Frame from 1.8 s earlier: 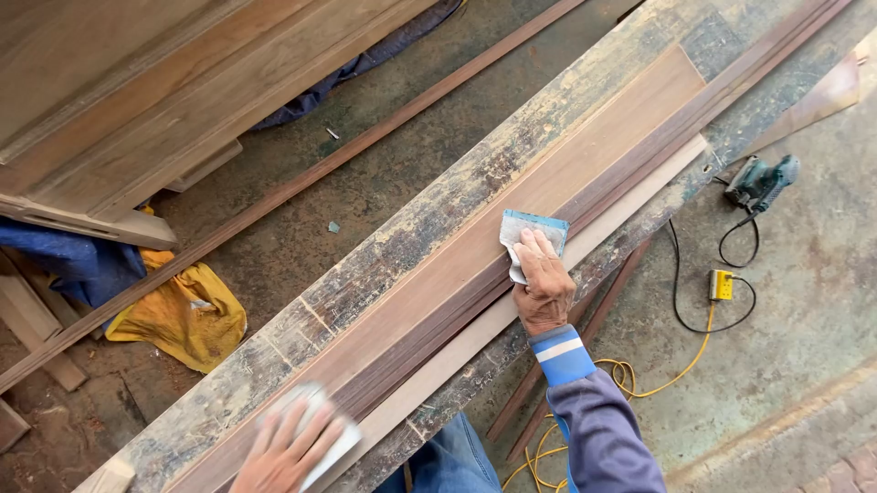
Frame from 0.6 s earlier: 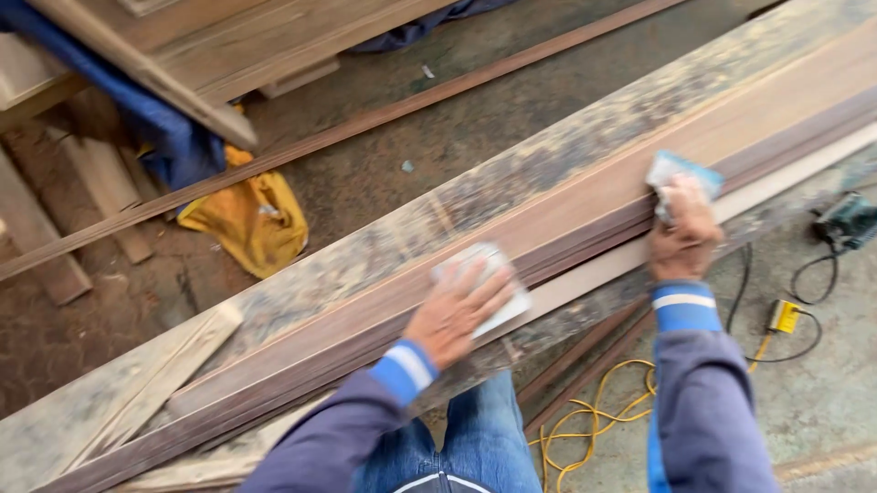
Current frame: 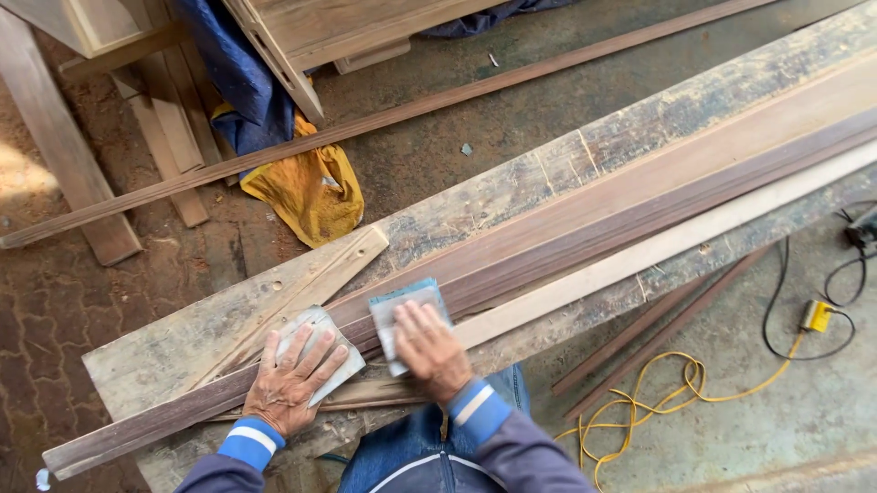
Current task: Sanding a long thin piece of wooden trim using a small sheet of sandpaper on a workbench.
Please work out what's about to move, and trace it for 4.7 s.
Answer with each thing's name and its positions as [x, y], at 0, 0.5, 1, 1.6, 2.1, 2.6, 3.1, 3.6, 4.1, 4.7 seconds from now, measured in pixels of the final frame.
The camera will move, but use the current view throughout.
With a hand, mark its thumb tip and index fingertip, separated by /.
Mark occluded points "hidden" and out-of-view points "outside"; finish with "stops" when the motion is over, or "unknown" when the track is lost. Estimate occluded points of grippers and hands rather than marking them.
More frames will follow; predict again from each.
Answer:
blue-edged folded sandpaper: [410, 320] [393, 331] [405, 336] [445, 313] [452, 306] [454, 300] [424, 312] [327, 355] [344, 349] [367, 346]
pale grey sandpaper sheet: [318, 353] [318, 352] [320, 353] [316, 350] [314, 352] [315, 350] [309, 350] [244, 366] stops
long dark wooden trim strip: [671, 194] [665, 210] [653, 210] [653, 209] [656, 203] [660, 206] [644, 216] [627, 225] [622, 217] [626, 225]
left hand: [325, 387]/[348, 349] [329, 389]/[353, 346] [332, 392]/[348, 348] [318, 391]/[347, 344] [323, 390]/[348, 342] [322, 391]/[349, 342] [301, 392]/[332, 342] [273, 391]/[265, 356] stops
right hand: [405, 339]/[398, 324] [401, 341]/[392, 325] [402, 356]/[394, 340] [449, 330]/[436, 319] [455, 320]/[442, 308] [456, 312]/[440, 304] [437, 324]/[414, 315] [326, 363]/[319, 358] [349, 369]/[326, 354] [360, 356]/[355, 353]

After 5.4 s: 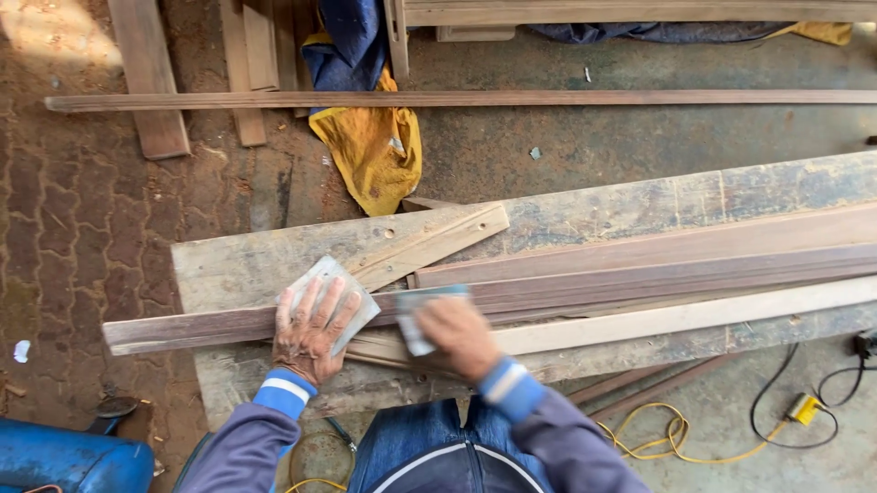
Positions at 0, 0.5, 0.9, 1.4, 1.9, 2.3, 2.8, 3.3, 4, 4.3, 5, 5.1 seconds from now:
blue-edged folded sandpaper: [430, 316] [422, 315] [368, 321] [442, 297] [474, 307] [512, 300] [446, 305] [387, 297] [474, 306] [563, 297] [668, 282] [733, 275]
pale grey sandpaper sheet: [330, 303] [313, 296] [256, 287] [258, 284] [259, 284] [257, 283] [259, 285] [259, 282] [257, 283] [258, 283] [612, 245] [622, 241]
long dark wooden trim strip: [765, 267] [752, 270] [738, 275] [740, 271] [748, 271] [760, 271] [763, 274] [762, 270] [784, 267] [794, 270] [831, 264] [830, 261]
left hand: [348, 333]/[357, 297] [326, 321]/[330, 285] [290, 301]/[270, 266] [291, 301]/[272, 268] [291, 301]/[273, 268] [287, 300]/[272, 267] [287, 300]/[273, 265] [288, 300]/[274, 267] [286, 300]/[274, 267] [285, 298]/[274, 265] [607, 277]/[638, 242] [628, 266]/[648, 227]
right hand: [436, 329]/[419, 310] [417, 336]/[404, 311] [362, 335]/[351, 324] [448, 302]/[432, 295] [475, 312]/[455, 304] [523, 304]/[497, 297] [457, 313]/[435, 303] [389, 300]/[382, 300] [476, 316]/[460, 299] [558, 314]/[550, 299] [661, 297]/[670, 286] [722, 288]/[731, 278]

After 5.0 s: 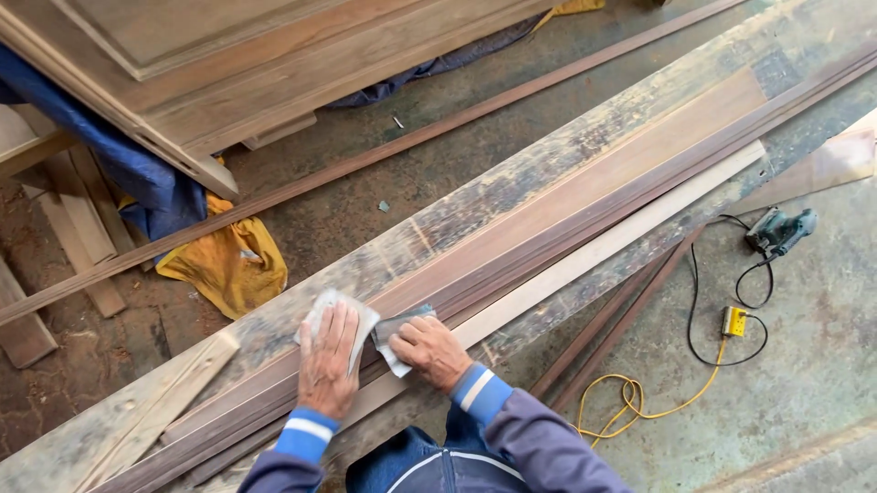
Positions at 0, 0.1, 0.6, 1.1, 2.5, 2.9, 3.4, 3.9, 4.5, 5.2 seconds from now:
blue-edged folded sandpaper: [403, 337] [459, 304] [476, 281] [527, 252] [688, 190] [649, 206] [644, 208] [607, 214] [662, 199] [515, 261]
pale grey sandpaper sheet: [338, 327] [343, 321] [343, 322] [342, 320] [447, 276] [448, 279] [444, 278] [450, 278] [454, 276] [376, 299]
long dark wooden trim strip: [534, 260] [538, 255] [532, 257] [553, 238] [571, 230] [570, 233] [566, 234] [551, 243] [562, 240] [562, 241]
left hand: [353, 354]/[357, 316] [367, 336]/[360, 299] [364, 342]/[356, 306] [361, 339]/[352, 303] [457, 306]/[465, 268] [453, 307]/[465, 269] [453, 307]/[466, 265] [451, 312]/[471, 264] [454, 311]/[476, 263] [394, 315]/[386, 281]
right hand: [404, 353]/[402, 342] [458, 319]/[454, 310] [474, 294]/[470, 284] [520, 253]/[517, 259] [652, 196]/[656, 198] [641, 209]/[643, 209] [629, 214]/[635, 214] [593, 222]/[599, 218] [649, 200]/[656, 191] [500, 275]/[507, 250]

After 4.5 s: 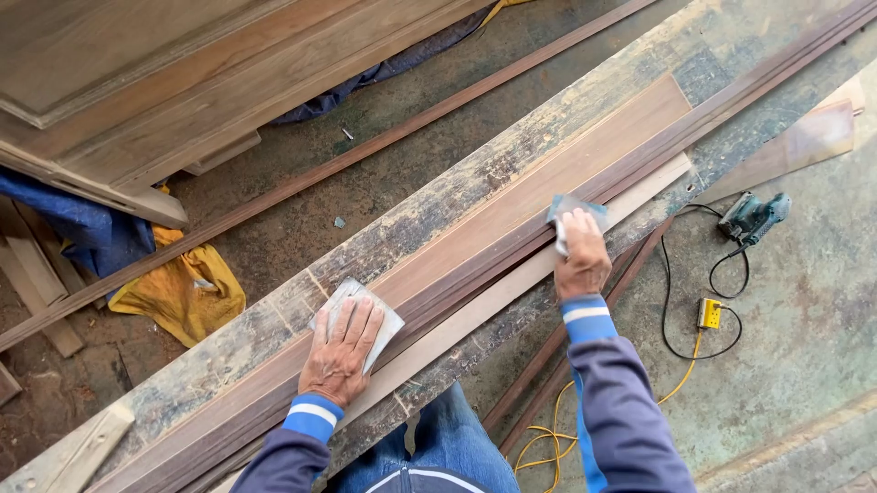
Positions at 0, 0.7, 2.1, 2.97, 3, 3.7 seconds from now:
blue-edged folded sandpaper: [575, 223] [416, 304] [523, 268] [476, 288] [499, 272] [510, 268]
pale grey sandpaper sheet: [358, 322] [270, 356] [262, 360] stops
long dark wooden trim strip: [473, 274] [470, 277] [451, 283] [434, 296] [443, 289] [448, 285]
left hand: [361, 357]/[380, 307] [293, 370]/[280, 335] stops
right hand: [562, 225]/[570, 215] [404, 319]/[405, 294] [496, 282]/[497, 266] [480, 292]/[480, 280] [496, 281]/[497, 270] [495, 279]/[503, 256]

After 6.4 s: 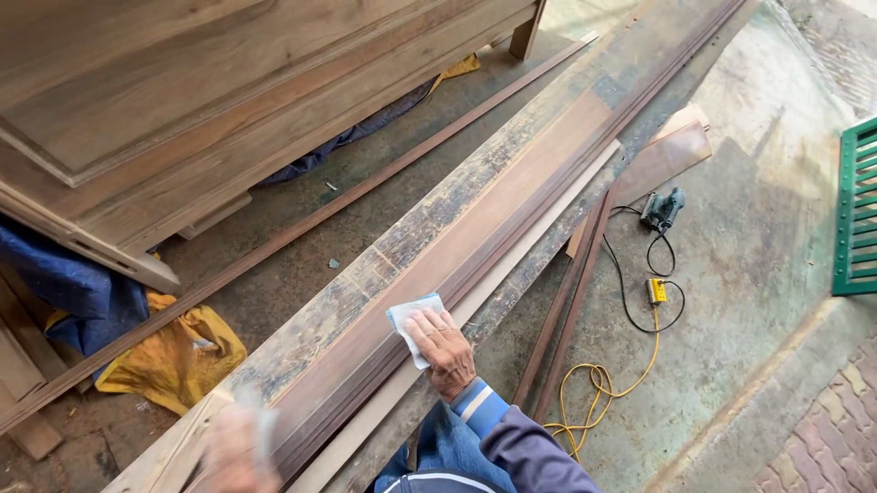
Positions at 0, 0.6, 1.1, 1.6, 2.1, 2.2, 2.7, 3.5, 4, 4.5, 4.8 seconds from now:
blue-edged folded sandpaper: [419, 326] [562, 207] [543, 194] [573, 153] [580, 147] [548, 172] [545, 171] [571, 156] [538, 193] [550, 192] [573, 158]
pale grey sandpaper sheet: [247, 425] [432, 297] [387, 323] [426, 289] [471, 245] [483, 227] [482, 227] [468, 251] [470, 247] [474, 246] [476, 243]
long dark wooden trim strip: [459, 278] [524, 213] [508, 222] [508, 199] [509, 209] [518, 196] [519, 194] [514, 209] [516, 195] [521, 201] [523, 198]
left hand: [288, 474]/[282, 426] [443, 306]/[444, 274] [392, 325]/[392, 307] [433, 305]/[440, 271] [480, 266]/[497, 234] [516, 267]/[511, 218] [514, 265]/[510, 220] [477, 270]/[493, 245] [478, 267]/[496, 240] [480, 270]/[498, 237] [479, 265]/[504, 232]
right hand: [415, 345]/[406, 323] [570, 198]/[561, 201] [545, 181]/[537, 184] [572, 164]/[570, 158] [567, 154]/[571, 153] [537, 176]/[538, 163] [540, 169]/[540, 159] [554, 161]/[559, 153] [527, 202]/[530, 185] [541, 194]/[544, 182] [568, 174]/[567, 159]

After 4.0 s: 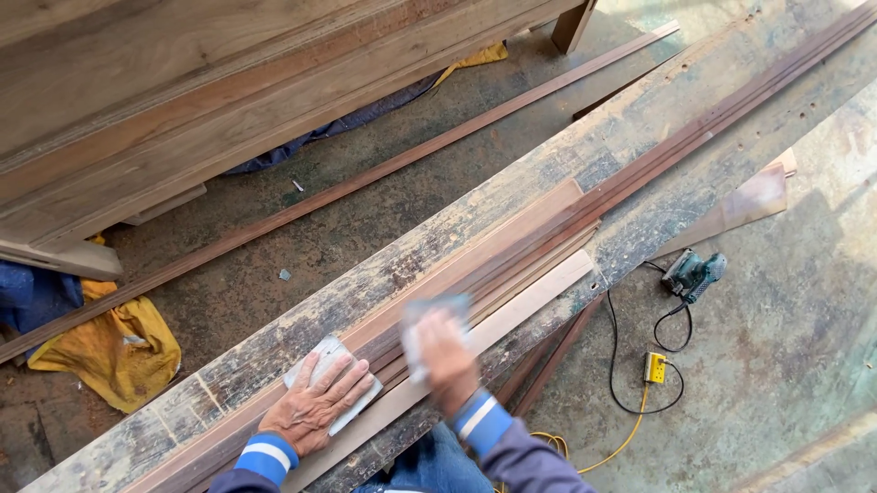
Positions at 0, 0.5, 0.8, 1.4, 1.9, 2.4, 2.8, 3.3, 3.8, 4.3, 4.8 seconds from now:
blue-edged folded sandpaper: [434, 333] [470, 315] [516, 272] [489, 299] [485, 296] [523, 267] [453, 322] [420, 327] [317, 400] [273, 439] [288, 420]
pale grey sandpaper sheet: [333, 382] [338, 382] [339, 382] [338, 383] [335, 384] [333, 384] [335, 385] [336, 382] [195, 445] [192, 454] [187, 453]
long dark wooden trim strip: [425, 310] [426, 322] [427, 321] [427, 320] [425, 319] [421, 322] [417, 328] [432, 306] [403, 339] [374, 359] [360, 362]
left hand: [335, 413]/[372, 376] [337, 418]/[376, 374] [335, 413]/[379, 373] [335, 413]/[376, 374] [336, 413]/[374, 375] [328, 419]/[373, 375] [333, 418]/[374, 376] [326, 419]/[374, 373] [207, 483]/[231, 438] [210, 489]/[228, 438] [202, 480]/[215, 435]
right hand: [417, 342]/[423, 323] [460, 313]/[464, 301] [506, 290]/[506, 274] [482, 308]/[476, 294] [476, 307]/[476, 289] [511, 274]/[515, 269] [449, 320]/[450, 311] [415, 336]/[412, 317] [322, 420]/[309, 393] [265, 455]/[253, 435] [293, 417]/[284, 401]

